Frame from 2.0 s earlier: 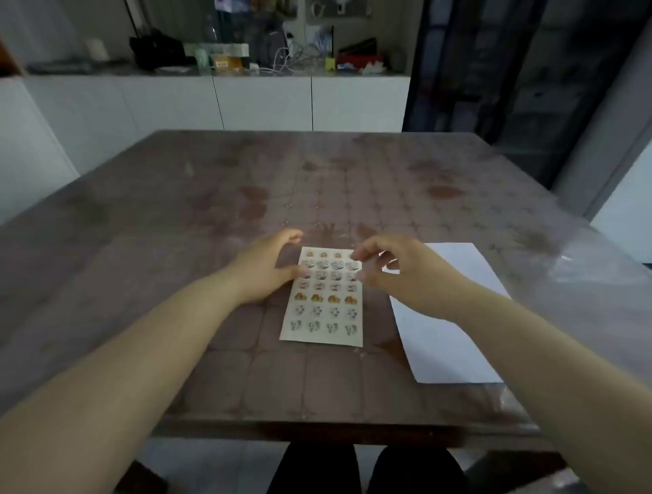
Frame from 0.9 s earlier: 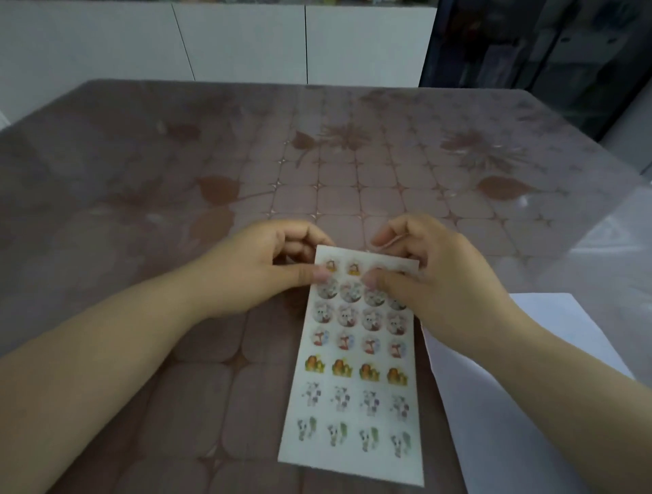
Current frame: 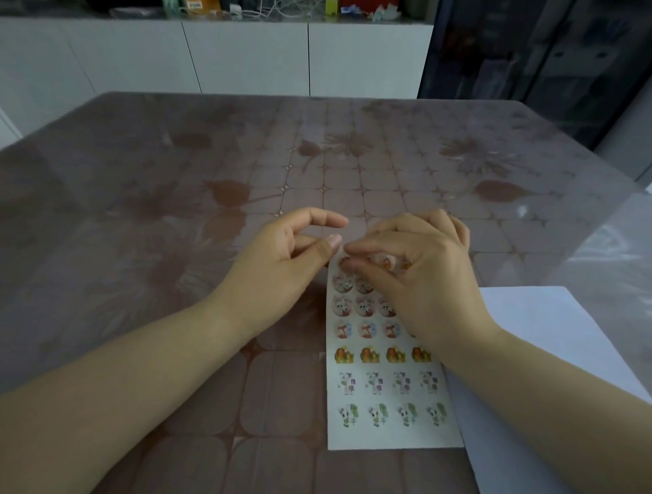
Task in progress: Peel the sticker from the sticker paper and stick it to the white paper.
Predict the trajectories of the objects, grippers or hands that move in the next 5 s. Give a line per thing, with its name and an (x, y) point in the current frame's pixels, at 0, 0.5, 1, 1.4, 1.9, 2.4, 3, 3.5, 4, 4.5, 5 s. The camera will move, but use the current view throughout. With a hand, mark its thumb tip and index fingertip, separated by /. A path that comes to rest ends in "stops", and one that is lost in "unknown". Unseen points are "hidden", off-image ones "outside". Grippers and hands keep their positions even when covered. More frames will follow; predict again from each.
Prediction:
sticker sheet: (382, 342) (386, 337) (385, 340) (369, 349) (368, 327) (371, 328) (396, 354) (408, 381) (423, 381) (416, 385) (419, 379)
small round orange sticker: (346, 257) (350, 253) (346, 259) (362, 237) (449, 307) (442, 307) hidden hidden hidden hidden hidden
small round orange sticker: hidden hidden hidden (365, 272) (351, 247) (354, 247) (373, 262) (381, 278) (383, 276) (379, 282) (383, 285)
small round orange sticker: hidden hidden hidden (387, 279) (377, 252) (382, 252) (403, 267) hidden hidden hidden hidden
small round orange sticker: hidden hidden hidden (406, 280) (393, 251) (395, 252) (422, 262) hidden hidden hidden hidden
round panda sticker: (343, 282) (346, 277) (343, 279) hidden hidden hidden (349, 285) (356, 306) (362, 310) (356, 311) hidden
round panda sticker: hidden hidden (366, 282) (362, 293) (350, 269) (353, 268) (373, 286) (381, 305) (387, 307) (381, 308) hidden
round panda sticker: hidden hidden hidden (385, 298) (377, 273) (381, 273) (395, 291) (410, 310) hidden hidden hidden
round panda sticker: hidden hidden hidden (409, 304) (408, 278) (413, 278) hidden hidden hidden hidden hidden
left hand: (339, 236)/(353, 224) (352, 236)/(362, 186) (345, 230)/(357, 225) (356, 287)/(357, 246) (340, 260)/(354, 227) (343, 261)/(356, 231) (367, 283)/(371, 253) (380, 264)/(392, 277) (384, 268)/(383, 283) (374, 264)/(377, 272) (393, 320)/(397, 268)
right hand: (345, 252)/(339, 244) (344, 250)/(346, 243) (344, 259)/(345, 259) (357, 235)/(367, 238) (432, 306)/(444, 305) (428, 302)/(438, 289) (388, 273)/(390, 254) (386, 266)/(385, 250) (381, 269)/(381, 261) (376, 279)/(375, 277) (382, 282)/(387, 281)

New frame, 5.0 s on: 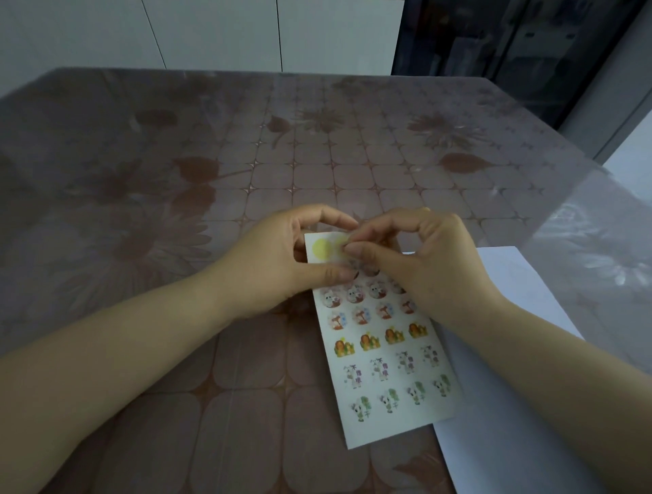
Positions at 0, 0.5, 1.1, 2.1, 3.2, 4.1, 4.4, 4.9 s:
sticker sheet: (377, 328) (362, 327) (361, 327) (357, 332) (358, 331) (353, 350) stops
small round orange sticker: (346, 247) (443, 266) (432, 267) hidden hidden hidden hidden hidden
small round orange sticker: hidden (356, 248) (357, 249) (354, 245) (353, 239) (353, 261) (351, 267) (351, 267)
left hand: (356, 279)/(360, 232) (350, 278)/(359, 232) (349, 281)/(358, 234) (359, 248)/(364, 245) (348, 238)/(362, 250) (360, 286)/(368, 243) stops
right hand: (345, 244)/(349, 243) (430, 265)/(438, 265) (421, 266)/(430, 259) (350, 244)/(360, 219) (355, 225)/(354, 236) (350, 262)/(355, 258) (347, 265)/(354, 265) (351, 268)/(356, 266)

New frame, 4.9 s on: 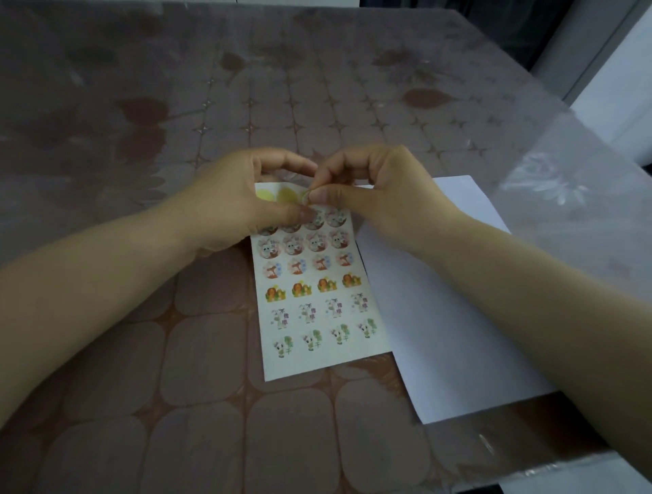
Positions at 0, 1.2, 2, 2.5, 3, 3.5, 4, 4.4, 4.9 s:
sticker sheet: (313, 277) (311, 275) (309, 273) (314, 280) (315, 278) (306, 286) (304, 295) (301, 296) (302, 289)
small round orange sticker: (308, 197) (420, 195) hidden hidden hidden hidden hidden (420, 196) (420, 196)
small round orange sticker: hidden (335, 194) (332, 193) (325, 188) (326, 186) (324, 195) (327, 193) (465, 192) (453, 193)
round panda sticker: hidden hidden hidden (285, 226) (285, 223) (279, 228) (281, 235) (282, 240) (283, 230)
round panda sticker: hidden (336, 215) (334, 215) (331, 213) (331, 213) (328, 219) (329, 226) (329, 232) (331, 224)
left hand: (317, 220)/(327, 174) (317, 219)/(324, 182) (318, 220)/(327, 166) (317, 187)/(329, 184) (322, 181)/(331, 162) (317, 184)/(324, 167) (330, 236)/(336, 188) (331, 229)/(336, 182) (311, 228)/(327, 163)
right hand: (308, 198)/(312, 194) (411, 188)/(414, 189) (348, 182)/(346, 172) (323, 192)/(321, 172) (323, 188)/(320, 161) (322, 193)/(318, 190) (322, 197)/(327, 191) (453, 196)/(453, 189) (441, 192)/(446, 179)

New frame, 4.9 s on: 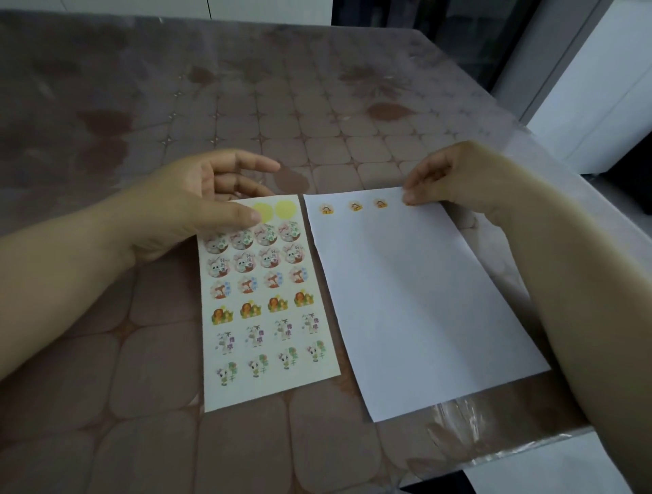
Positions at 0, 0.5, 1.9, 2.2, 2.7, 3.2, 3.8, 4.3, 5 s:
sticker sheet: (262, 295) (271, 270) (295, 256) (293, 254) (301, 253) (304, 250) (306, 246) (268, 234) (262, 242)
round panda sticker: (216, 242) (215, 222) (245, 205) (243, 204) (247, 202) (248, 197) (247, 201) (316, 161) (334, 232)
round panda sticker: (241, 238) (244, 216) hidden hidden hidden hidden hidden (243, 182) (242, 190)
round panda sticker: (266, 234) hidden hidden hidden hidden hidden hidden (264, 180) (265, 188)
round panda sticker: (289, 231) hidden hidden hidden hidden hidden hidden (286, 179) (286, 188)
left hand: (269, 235)/(285, 173) (258, 194)/(262, 150) (243, 177)/(265, 142) (247, 177)/(264, 140) (250, 178)/(266, 142) (251, 176)/(263, 131) (246, 176)/(256, 147) (239, 223)/(248, 134) (229, 219)/(255, 147)
right hand: (398, 199)/(404, 187) (258, 208)/(279, 168) (240, 198)/(241, 175) (241, 196)/(241, 183) (247, 193)/(248, 182) (248, 189)/(249, 182) (249, 199)/(252, 196) (308, 159)/(315, 163) (325, 229)/(327, 228)

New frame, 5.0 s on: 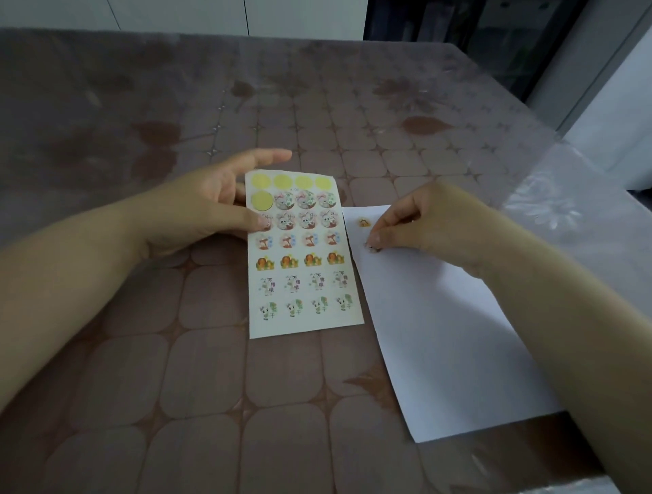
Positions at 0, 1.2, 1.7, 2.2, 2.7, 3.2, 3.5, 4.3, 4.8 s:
sticker sheet: (301, 252) (326, 276) (322, 277) (323, 272) (322, 277) (312, 265) (312, 265) (318, 273) (316, 271)
round panda sticker: (284, 201) (317, 216) (312, 217) (306, 218) (337, 197) (407, 242) (404, 244) hidden hidden
round panda sticker: (306, 200) hidden hidden hidden (331, 224) (319, 211) (320, 211) (328, 216) (320, 214)
round panda sticker: (326, 201) hidden hidden hidden (352, 224) (340, 212) (340, 212) hidden hidden
left hand: (271, 229)/(299, 160) (308, 195)/(320, 147) (312, 200)/(324, 154) (294, 195)/(308, 162) (316, 252)/(317, 162) (304, 239)/(309, 154) (305, 238)/(309, 153) (315, 237)/(321, 143) (303, 190)/(316, 147)
right hand: (362, 241)/(364, 241) (310, 206)/(307, 197) (306, 212)/(306, 200) (308, 215)/(307, 213) (333, 196)/(337, 197) (394, 237)/(398, 240) (390, 242)/(396, 242) (325, 214)/(325, 188) (318, 206)/(321, 189)

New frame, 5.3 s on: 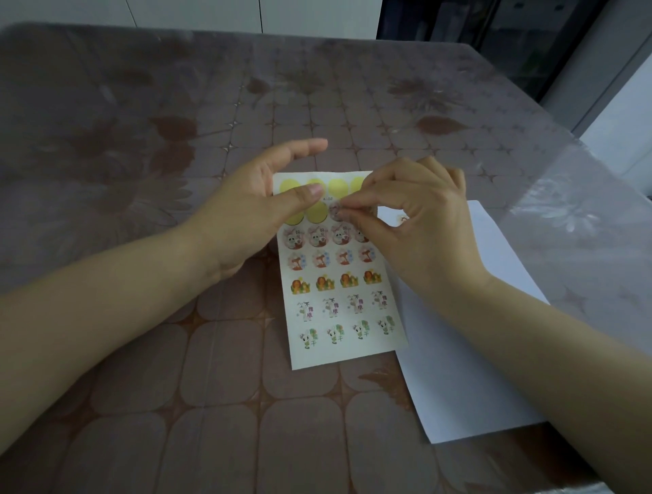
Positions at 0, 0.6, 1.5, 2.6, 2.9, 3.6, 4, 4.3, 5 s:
sticker sheet: (334, 269) (336, 274) (326, 276) (328, 279) (327, 285) (330, 281) (330, 281) (330, 282) (324, 281)
round panda sticker: (338, 211) (342, 217) (447, 241) hidden hidden hidden hidden hidden hidden
left hand: (323, 188)/(337, 142) (340, 237)/(330, 145) (328, 229)/(328, 168) (346, 227)/(334, 191) (336, 204)/(328, 194) (333, 205)/(332, 192) (331, 205)/(334, 194) (331, 206)/(335, 195) (327, 204)/(330, 195)
right hand: (336, 202)/(337, 197) (342, 211)/(347, 213) (435, 240)/(436, 232) (348, 230)/(352, 204) (342, 230)/(342, 202) (341, 221)/(346, 202) (343, 222)/(339, 203) (341, 223)/(344, 201) (341, 231)/(342, 215)

